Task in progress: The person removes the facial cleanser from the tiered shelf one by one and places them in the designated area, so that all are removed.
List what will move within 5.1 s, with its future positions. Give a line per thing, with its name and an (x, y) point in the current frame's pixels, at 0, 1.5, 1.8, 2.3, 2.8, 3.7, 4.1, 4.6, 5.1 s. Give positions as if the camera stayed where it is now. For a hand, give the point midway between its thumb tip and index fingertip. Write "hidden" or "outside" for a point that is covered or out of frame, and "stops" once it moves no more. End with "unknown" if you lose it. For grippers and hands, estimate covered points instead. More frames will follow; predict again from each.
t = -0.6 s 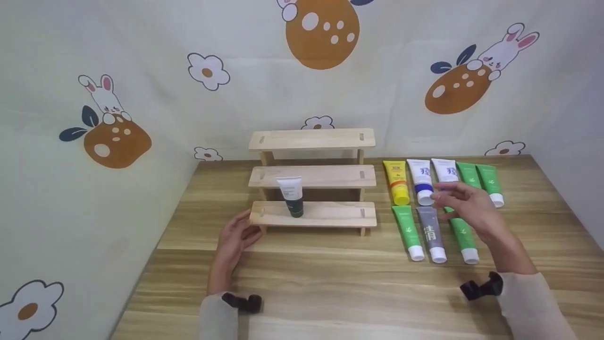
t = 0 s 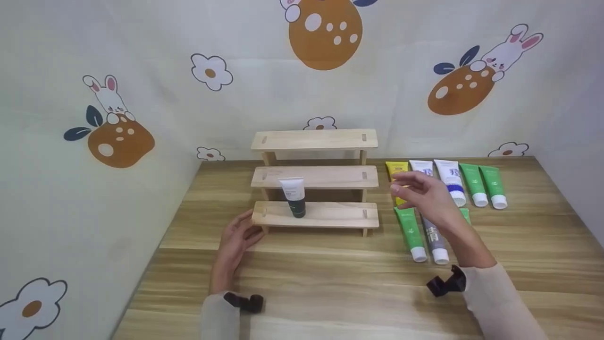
white and dark green cleanser tube: (294, 197) (294, 197) (295, 197) (297, 199) (311, 197) (396, 186) (436, 187) (470, 201) (488, 215)
right hand: (387, 185) (299, 195) (297, 195) (295, 195) (310, 190) (398, 176) (440, 177) (477, 189) (490, 202)

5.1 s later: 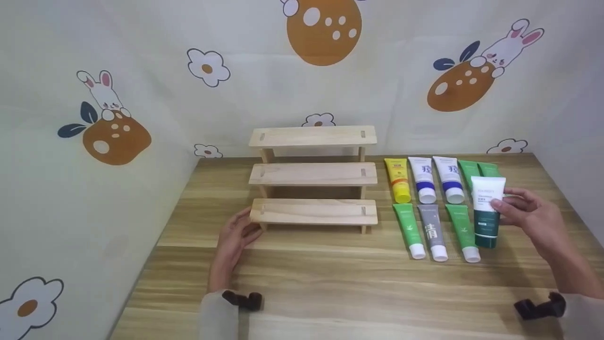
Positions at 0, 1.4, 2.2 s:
white and dark green cleanser tube: (487, 212) (490, 233) (487, 233)
right hand: (489, 199) (492, 219) (488, 219)

